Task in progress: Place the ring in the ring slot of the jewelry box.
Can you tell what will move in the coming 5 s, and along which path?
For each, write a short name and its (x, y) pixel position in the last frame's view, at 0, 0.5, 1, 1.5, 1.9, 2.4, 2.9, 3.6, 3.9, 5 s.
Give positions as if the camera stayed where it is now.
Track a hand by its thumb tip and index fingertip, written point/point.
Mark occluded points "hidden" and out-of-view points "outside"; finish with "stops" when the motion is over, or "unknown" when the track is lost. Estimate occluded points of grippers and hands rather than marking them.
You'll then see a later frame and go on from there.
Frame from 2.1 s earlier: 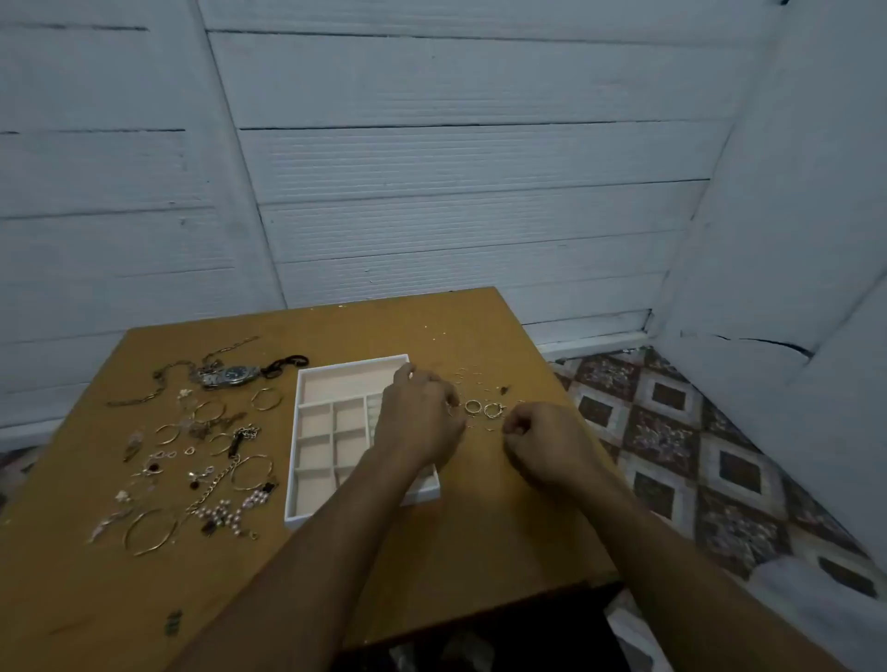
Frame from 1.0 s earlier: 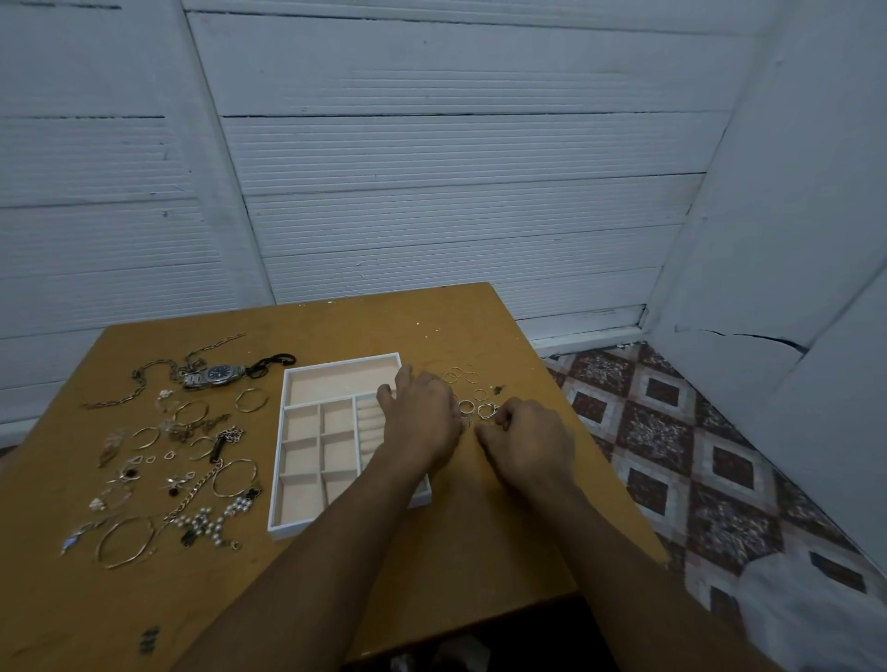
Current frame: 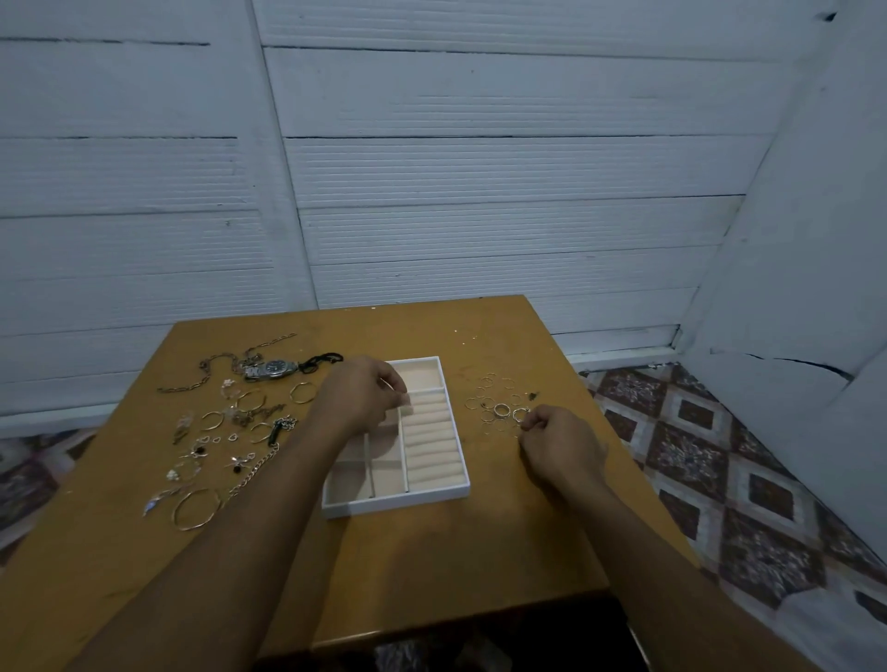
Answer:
thin gold ring: (392, 387) (398, 381) (400, 384) (406, 400) stops
thin gold ring: (523, 431) (512, 431) (512, 432) (501, 420) (493, 418) (490, 417) (469, 402) (422, 397) stops
left hand: (406, 396)/(404, 396) (411, 387)/(411, 387) (407, 386)/(409, 386) (406, 389)/(409, 389) (393, 415)/(410, 390) (403, 409)/(416, 390) (390, 409)/(413, 380) (345, 408)/(358, 393) (354, 409)/(365, 392) (368, 404)/(377, 391)
right hand: (533, 423)/(522, 420) (514, 424)/(517, 425) (515, 426)/(522, 429) (501, 400)/(501, 402) (501, 401)/(495, 402) (497, 403)/(489, 404) (477, 386)/(469, 389) (427, 389)/(421, 394) (425, 389)/(421, 391) (442, 383)/(430, 375)

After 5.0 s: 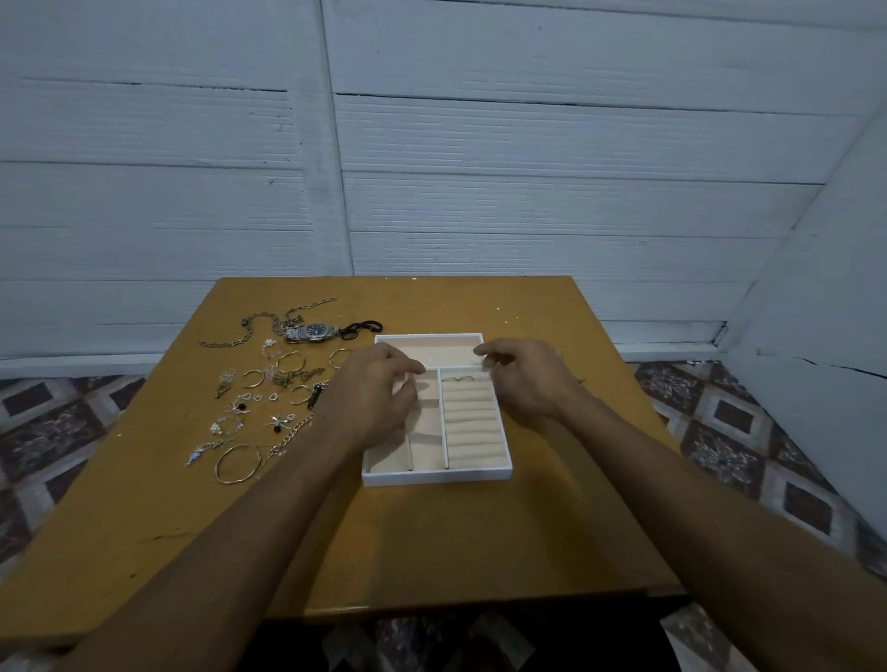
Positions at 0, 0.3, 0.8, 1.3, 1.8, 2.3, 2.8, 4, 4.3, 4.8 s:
thin gold ring: hidden hidden hidden hidden (530, 395) (503, 383) (435, 378) (442, 385) stops
thin gold ring: hidden hidden (597, 403) (597, 403) (592, 402) (593, 402) (583, 391) (479, 376) stops
left hand: (411, 376)/(420, 364) (506, 389)/(504, 381) (542, 403)/(523, 388) (531, 391)/(516, 376) (531, 391)/(519, 386) (505, 375)/(496, 372) (434, 372)/(433, 376) (443, 377)/(440, 382) stops
right hand: (487, 360)/(474, 351) (570, 375)/(562, 361) (615, 403)/(604, 388) (607, 401)/(598, 387) (592, 398)/(591, 393) (594, 398)/(602, 395) (589, 382)/(589, 385) (482, 366)/(479, 368) (480, 365)/(477, 367) (483, 372)/(474, 366)

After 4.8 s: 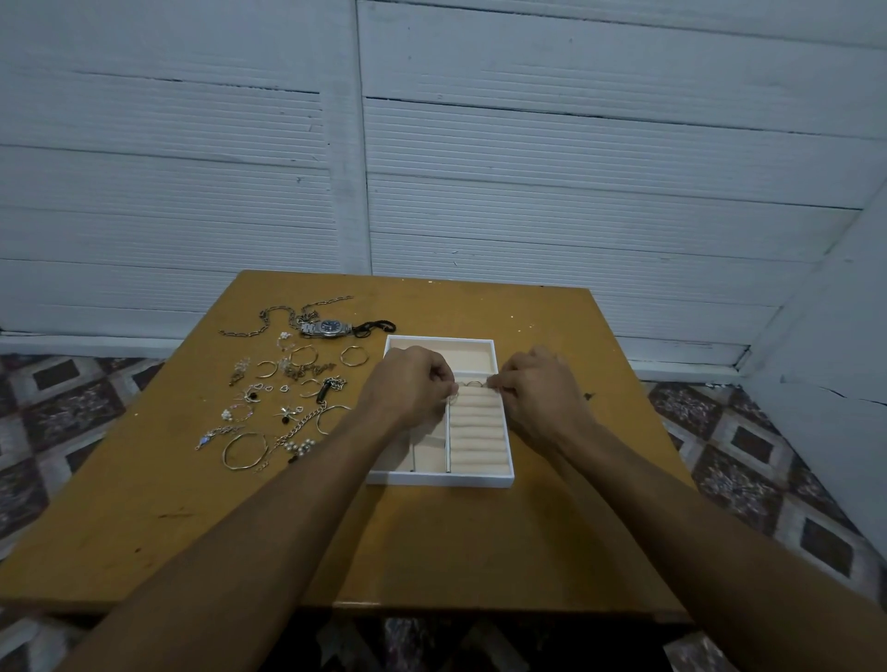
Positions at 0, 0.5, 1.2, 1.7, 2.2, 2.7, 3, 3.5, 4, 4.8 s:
thin gold ring: hidden hidden hidden hidden hidden hidden (532, 399) (529, 398) (470, 362) (471, 383)
thin gold ring: hidden hidden hidden hidden (573, 395) (573, 395) (573, 395) (569, 395) (569, 393) (501, 379)
left hand: (454, 381)/(451, 386) (459, 375)/(457, 377) (447, 386)/(465, 373) (450, 393)/(471, 369) (537, 382)/(531, 373) (537, 392)/(520, 374) (536, 391)/(515, 371) (530, 400)/(515, 377) (471, 352)/(466, 353) (469, 380)/(472, 384)
right hand: (492, 379)/(483, 372) (497, 378)/(488, 371) (525, 381)/(513, 368) (543, 378)/(532, 365) (600, 383)/(594, 378) (602, 395)/(592, 394) (601, 394)/(591, 393) (561, 387)/(574, 392) (560, 391)/(571, 392) (507, 374)/(501, 377)

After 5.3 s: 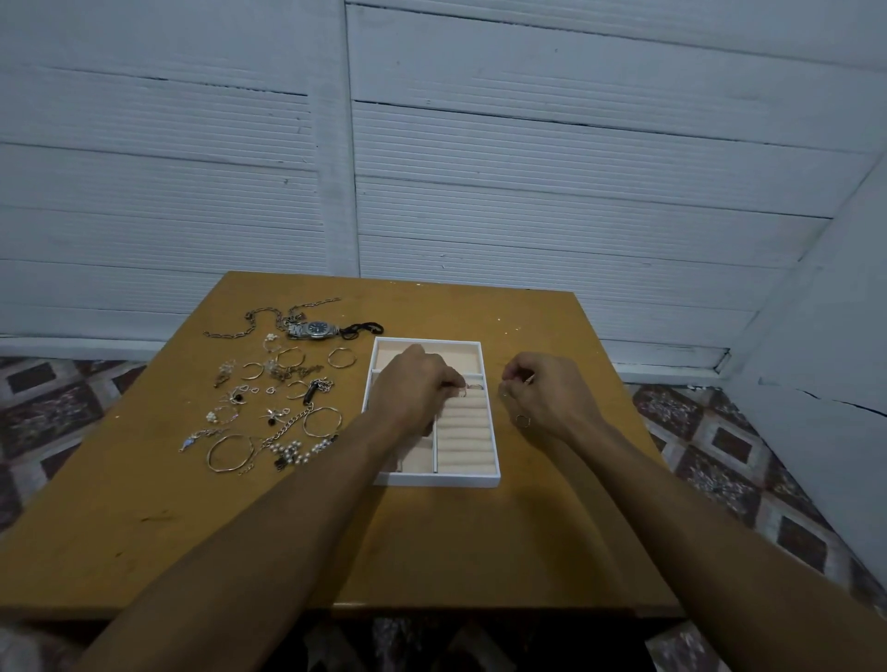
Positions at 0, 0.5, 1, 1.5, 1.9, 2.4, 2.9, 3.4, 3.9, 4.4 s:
thin gold ring: (502, 387) (504, 389) (498, 387) (471, 393) (470, 393) (468, 395) (476, 395) stops
left hand: (461, 383)/(467, 376) (445, 401)/(465, 376) (445, 397)/(471, 373) (424, 379)/(439, 364) (421, 384)/(429, 363) (417, 385)/(425, 365) (453, 378)/(460, 362) (528, 370)/(516, 362) (535, 369)/(519, 357) (535, 356)/(526, 358)
right hand: (508, 377)/(501, 380) (510, 380)/(505, 383) (503, 378)/(498, 380) (479, 383)/(471, 385) (485, 386)/(470, 380) (478, 393)/(465, 383) (501, 384)/(489, 373) (566, 384)/(568, 368) (551, 376)/(555, 375) (540, 373)/(550, 374)

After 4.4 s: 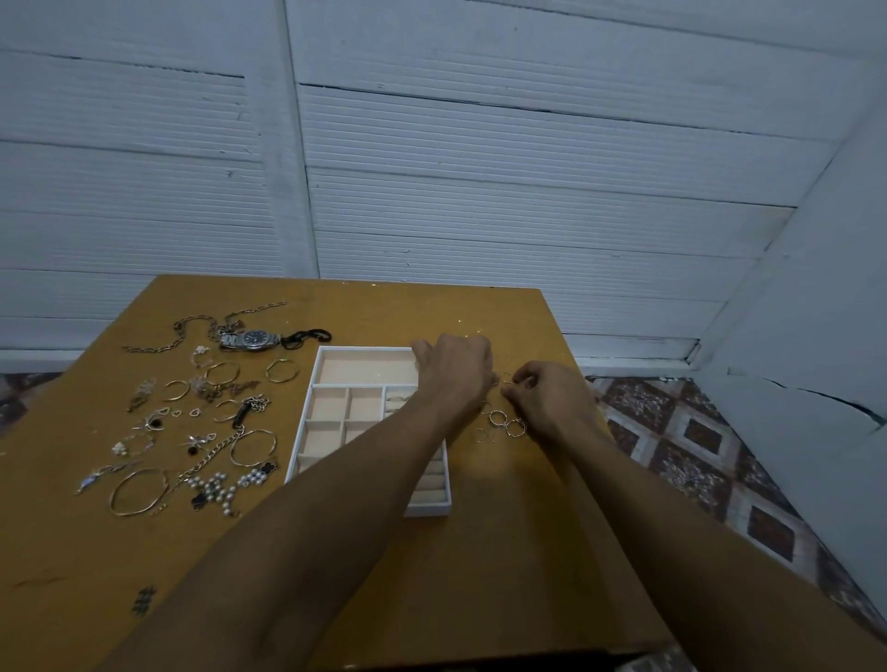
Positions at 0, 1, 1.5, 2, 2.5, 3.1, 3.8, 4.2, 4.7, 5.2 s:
thin gold ring: (495, 380) (370, 376) (391, 417) (391, 421) (390, 421) (387, 423) (387, 423) (387, 423) hidden hidden
thin gold ring: (504, 388) (513, 390) (460, 413) (451, 419) (448, 418) (409, 419) (405, 420) (405, 425) (422, 426) hidden
left hand: (494, 362)/(485, 365) (371, 366)/(374, 365) (395, 398)/(396, 396) (381, 422)/(403, 404) (383, 441)/(407, 405) (356, 432)/(370, 411) (359, 422)/(359, 406) (363, 425)/(363, 411) (408, 418)/(408, 402) (493, 426)/(485, 409)
right hand: (500, 381)/(512, 380) (513, 381)/(523, 384) (472, 397)/(468, 400) (460, 402)/(456, 409) (464, 405)/(458, 410) (419, 407)/(412, 411) (416, 415)/(414, 410) (421, 424)/(416, 416) (480, 405)/(467, 389) (554, 428)/(538, 409)

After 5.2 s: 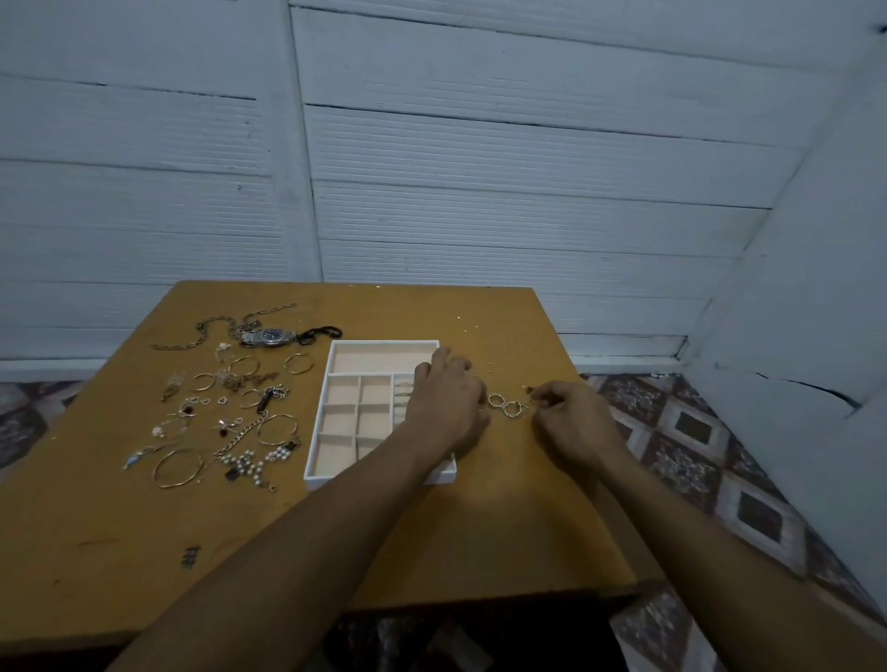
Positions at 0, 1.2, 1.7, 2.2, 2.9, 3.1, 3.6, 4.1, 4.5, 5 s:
thin gold ring: (488, 413) (400, 393) (417, 384) (432, 399) (432, 396) (432, 396) (434, 405) (435, 406) (429, 405) hidden
thin gold ring: hidden (485, 430) (483, 430) (487, 432) (493, 434) (489, 425) (491, 420) (490, 421) (475, 412) (405, 405)
left hand: (492, 406)/(484, 391) (413, 399)/(408, 401) (428, 389)/(426, 387) (438, 385)/(439, 378) (428, 380)/(437, 376) (430, 382)/(436, 378) (434, 388)/(446, 387) (433, 393)/(449, 379) (386, 388)/(404, 367) (333, 401)/(333, 385)
right hand: (547, 406)/(532, 391) (484, 428)/(479, 423) (490, 425)/(478, 423) (499, 425)/(479, 428) (500, 428)/(489, 433) (496, 420)/(484, 431) (490, 411)/(487, 408) (492, 409)/(488, 406) (479, 402)/(471, 405) (412, 397)/(401, 401)

